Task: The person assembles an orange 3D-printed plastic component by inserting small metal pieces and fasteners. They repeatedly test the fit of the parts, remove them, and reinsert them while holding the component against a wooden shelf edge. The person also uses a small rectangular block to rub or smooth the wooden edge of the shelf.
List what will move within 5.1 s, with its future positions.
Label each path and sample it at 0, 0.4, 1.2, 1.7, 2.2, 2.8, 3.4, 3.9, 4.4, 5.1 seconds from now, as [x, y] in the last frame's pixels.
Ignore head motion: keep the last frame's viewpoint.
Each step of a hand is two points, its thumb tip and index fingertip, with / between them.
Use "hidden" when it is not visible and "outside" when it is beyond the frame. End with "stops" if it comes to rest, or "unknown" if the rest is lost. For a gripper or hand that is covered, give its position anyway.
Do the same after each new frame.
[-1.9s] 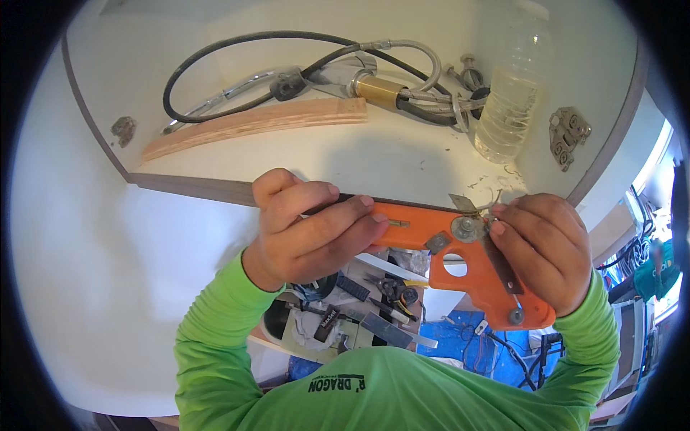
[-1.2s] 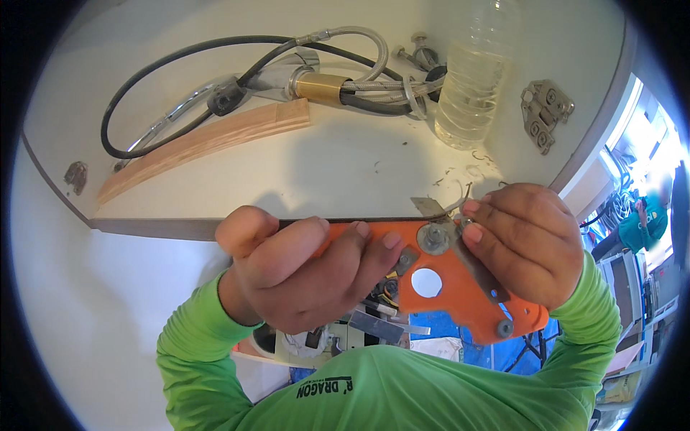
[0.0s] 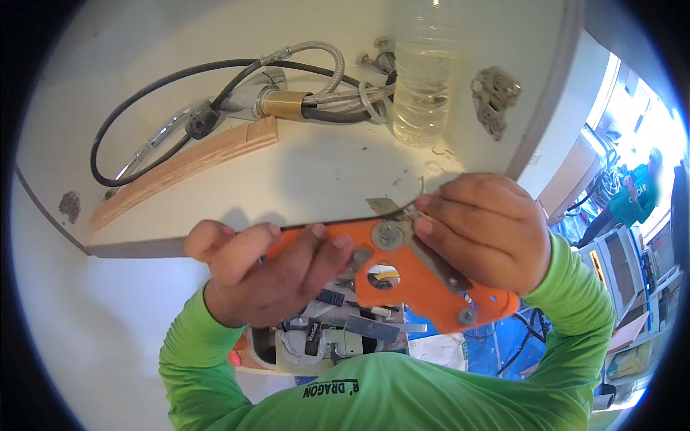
orange plastic edge trimmer: [390, 259] [467, 300] [403, 249] [395, 250] [389, 246] [335, 264] [135, 324] [290, 401] [268, 424] outside
left hand: [320, 250]/[329, 242] [378, 284]/[414, 276] [334, 234]/[336, 231] [325, 236]/[330, 230] [313, 240]/[326, 227] [271, 253]/[276, 240] [122, 299]/[118, 301] [254, 387]/[250, 391] outside/[293, 430] outside
right hand: [441, 244]/[433, 222] [533, 283]/[537, 257] [469, 240]/[465, 214] [461, 238]/[456, 214] [456, 237]/[451, 213] [426, 264]/[406, 234] [172, 315]/[139, 309] [350, 399]/[338, 375] outside/[370, 421] outside

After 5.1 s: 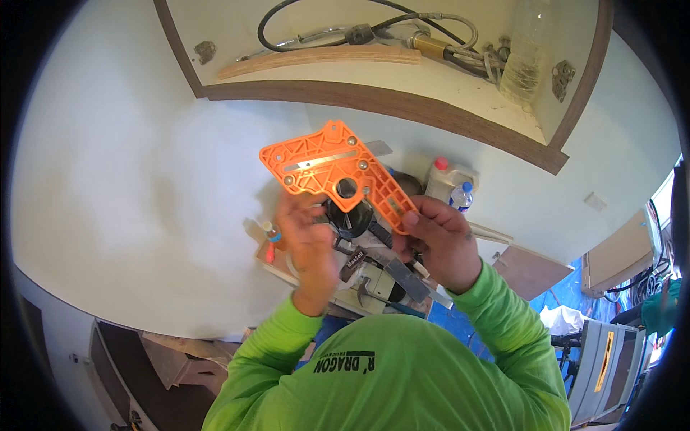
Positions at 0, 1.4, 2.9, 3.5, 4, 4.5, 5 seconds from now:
orange plastic edge trimmer: [336, 170] [261, 96] [314, 73] [327, 59] [343, 48] [353, 43] [363, 43]
left hand: [324, 230]/[290, 186] [237, 121]/[225, 99] [298, 98]/[283, 62] [318, 80]/[300, 45] [330, 74]/[311, 35] [339, 69]/[318, 30] [348, 70]/[324, 28]
right hand: [409, 212]/[391, 216] [375, 60]/[391, 66] [369, 70]/[350, 98] [384, 64]/[370, 92] [399, 52]/[391, 79] [410, 46]/[401, 75] [418, 47]/[415, 74]

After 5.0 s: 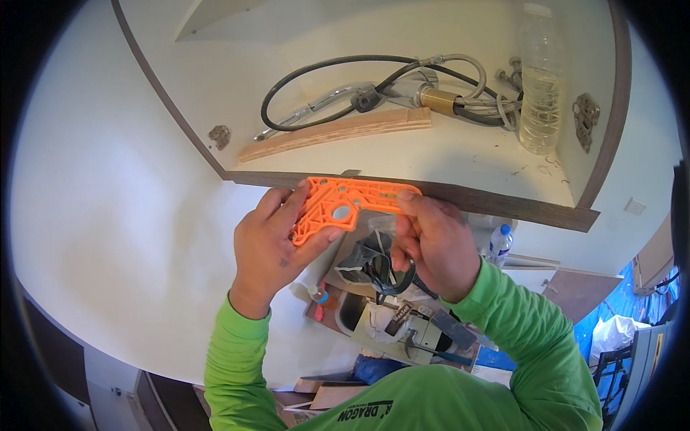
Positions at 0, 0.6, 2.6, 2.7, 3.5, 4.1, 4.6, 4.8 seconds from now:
orange plastic edge trimmer: [345, 201] [341, 204] [369, 204] [370, 204] [395, 211] [390, 203] [385, 185] [394, 186]
left hand: [337, 233]/[304, 183] [336, 239]/[300, 188] [364, 242]/[322, 187] [366, 242]/[323, 187] [391, 251]/[347, 192] [381, 245]/[339, 190] [380, 219]/[347, 171] [387, 217]/[356, 169]
right hand: [407, 193]/[405, 230] [411, 191]/[405, 233] [437, 191]/[434, 223] [439, 192]/[436, 223] [468, 198]/[463, 234] [468, 186]/[463, 226] [459, 167]/[447, 202] [468, 169]/[459, 206]

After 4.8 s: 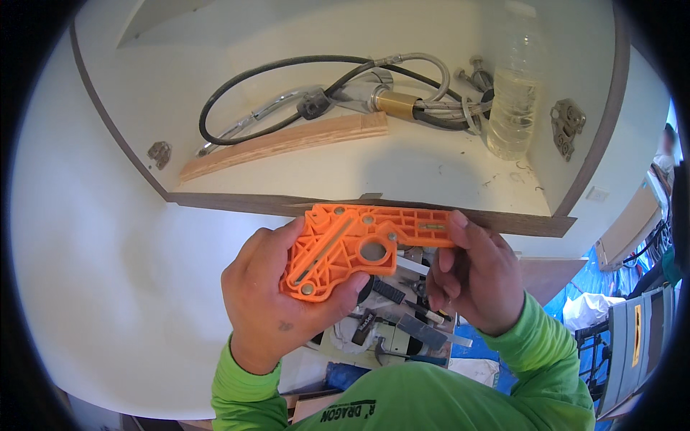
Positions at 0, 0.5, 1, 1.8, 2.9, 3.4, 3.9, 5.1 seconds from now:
orange plastic edge trimmer: [362, 237] [382, 219] [408, 221] [475, 223] [521, 240] [586, 279] [470, 378] [363, 353]
left hand: [355, 278]/[307, 217] [367, 261]/[325, 202] [389, 263]/[347, 202] [454, 268]/[419, 202] [501, 286]/[481, 218] [569, 321]/[562, 266] [460, 402]/[451, 369] [361, 365]/[341, 349]
right hand: [459, 206]/[448, 255] [467, 198]/[455, 250] [479, 212]/[481, 257] [535, 211]/[536, 255] [577, 223]/[574, 266] [629, 256]/[619, 296] [502, 381]/[500, 370] [450, 375]/[451, 372]

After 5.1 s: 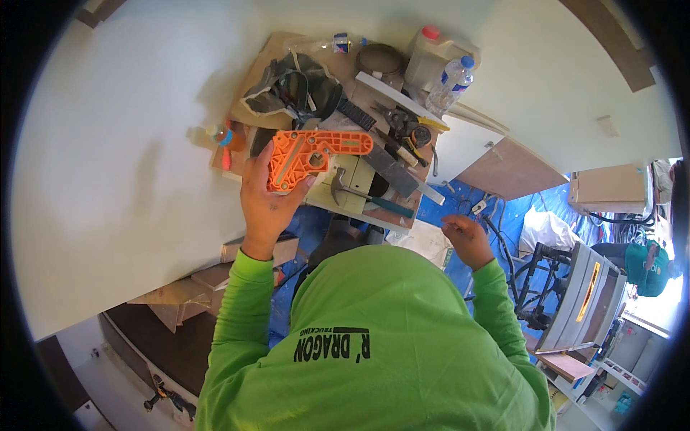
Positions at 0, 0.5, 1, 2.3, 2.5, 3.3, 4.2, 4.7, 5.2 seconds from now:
orange plastic edge trimmer: [313, 154] [297, 174] [357, 198] [380, 137] [400, 149] [493, 259] [526, 269] [539, 252] [519, 227]
left hand: [307, 178]/[272, 142] [305, 201]/[257, 163] [347, 223]/[288, 165] [269, 184]/[392, 174] [277, 191]/[402, 186] [431, 190]/[446, 168] [482, 198]/[476, 187] [487, 196]/[473, 190] [479, 187]/[472, 156]
right hand: [445, 228]/[444, 224] [414, 217]/[419, 221] [424, 237]/[427, 239] [442, 233]/[438, 234] [446, 240]/[439, 241] [464, 217]/[449, 219] [498, 241]/[474, 227] [506, 220]/[492, 223] [503, 201]/[489, 212]

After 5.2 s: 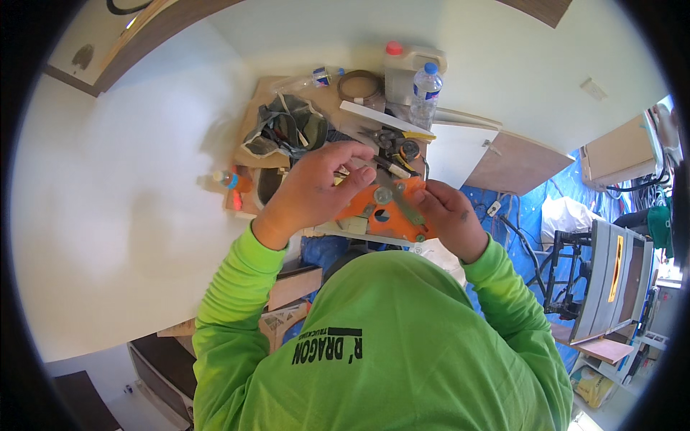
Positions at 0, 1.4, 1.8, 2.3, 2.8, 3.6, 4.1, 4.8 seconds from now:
orange plastic edge trimmer: [388, 209] [263, 200] [261, 186] [272, 179] [271, 189] [271, 189] [271, 189] hidden
flat rectangular metal blade with black label: hidden [291, 172] [293, 154] [347, 110] hidden hidden hidden hidden
left hand: [372, 184]/[366, 160] [247, 210]/[241, 208] [244, 193]/[236, 187] [250, 187]/[240, 174] [245, 200]/[254, 190] [151, 7]/outside outside unknown
right hand: [416, 191]/[411, 204] [293, 166]/[294, 171] [295, 148]/[297, 148] [361, 91]/[355, 83] unknown

